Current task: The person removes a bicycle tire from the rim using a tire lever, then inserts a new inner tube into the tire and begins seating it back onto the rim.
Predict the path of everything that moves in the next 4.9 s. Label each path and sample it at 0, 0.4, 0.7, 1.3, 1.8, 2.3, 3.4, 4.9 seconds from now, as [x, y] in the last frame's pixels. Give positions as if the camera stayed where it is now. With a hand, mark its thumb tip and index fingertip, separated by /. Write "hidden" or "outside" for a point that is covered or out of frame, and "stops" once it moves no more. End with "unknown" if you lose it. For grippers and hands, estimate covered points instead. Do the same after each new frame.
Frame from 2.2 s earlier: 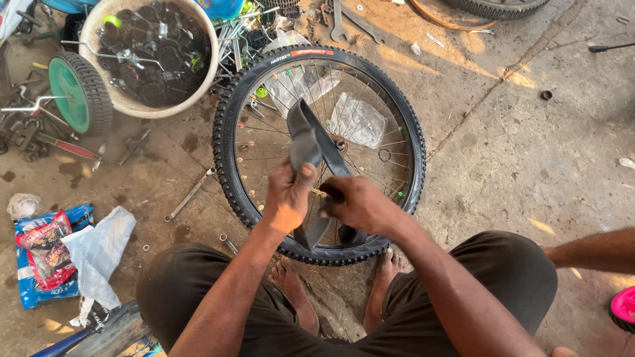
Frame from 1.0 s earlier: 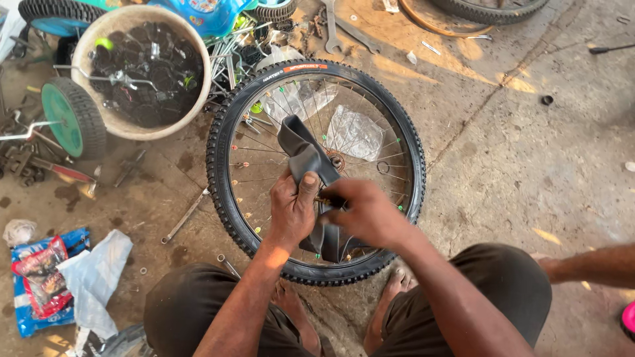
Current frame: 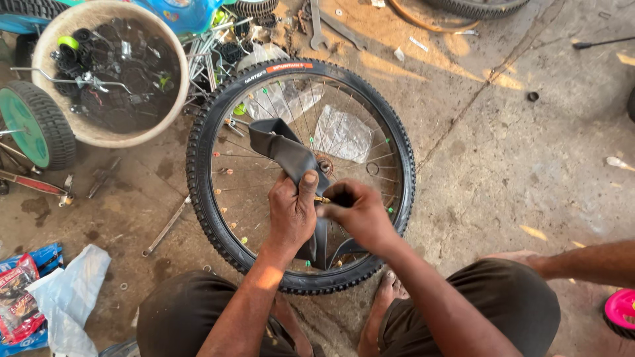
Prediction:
black rubber inner tube: [304, 177] [300, 174] [299, 176] [307, 177] [306, 174] [304, 175] [310, 178] [361, 79]
bicycle wheel with orange-labelled black tire: [302, 176] [302, 176] [302, 176] [302, 176] [302, 176] [302, 176] [302, 176] [302, 154]
left hand: [313, 176]/[316, 179] [307, 170]/[310, 183] [309, 174]/[311, 178] [315, 178]/[313, 180] [317, 178]/[313, 180] [318, 180]/[314, 180] [353, 99]/[351, 108] [246, 213]/[245, 212]
right hand: [327, 204]/[330, 201] [327, 200]/[328, 199] [328, 199]/[326, 196] [326, 199]/[322, 200] [328, 197]/[324, 198] [332, 193]/[325, 193] [293, 201]/[296, 195] [480, 264]/[472, 273]

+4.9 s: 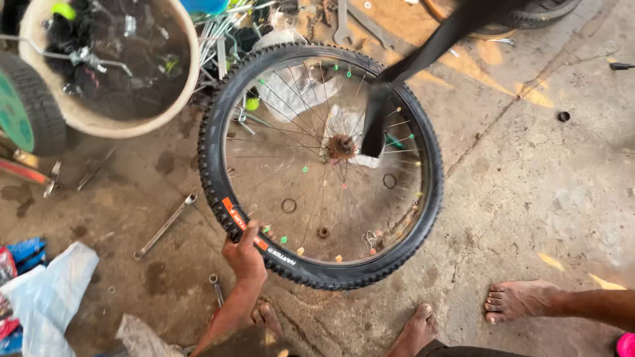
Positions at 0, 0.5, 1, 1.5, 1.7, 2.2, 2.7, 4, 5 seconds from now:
black rubber inner tube: [387, 81] [325, 137] [321, 140] [280, 161] [281, 160] [284, 163] [289, 166] [288, 186] [293, 186]
bicycle wheel with orange-labelled black tire: [321, 165] [325, 152] [330, 157] [330, 158] [329, 159] [328, 158] [323, 159] [336, 161] [331, 162]
left hand: [253, 223]/[252, 221] [269, 261]/[255, 276] [281, 201]/[270, 185] [268, 274]/[273, 255] [263, 275]/[271, 254] [267, 267]/[275, 258] [273, 270]/[275, 261] [277, 272]/[285, 263] [292, 286]/[293, 275]
right hand: [498, 295]/[488, 303] [302, 255]/[304, 243] [315, 261]/[305, 250] [291, 269]/[290, 255] [304, 249]/[307, 244] [331, 246]/[332, 232] [293, 261]/[296, 247] [312, 274]/[300, 270] [296, 264]/[297, 256]

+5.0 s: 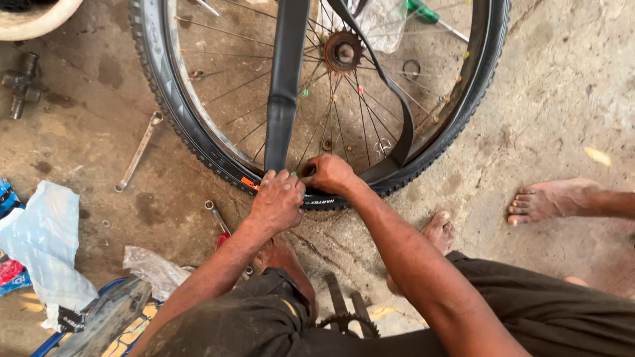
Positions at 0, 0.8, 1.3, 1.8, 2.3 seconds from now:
black rubber inner tube: [284, 89] [275, 91] [275, 95] [275, 100] [271, 103]
bicycle wheel with orange-labelled black tire: [329, 50] [326, 49] [325, 51] [323, 52] [316, 54]
right hand: [298, 183]/[299, 173] [301, 206]/[305, 189] [308, 206]/[307, 195] stops

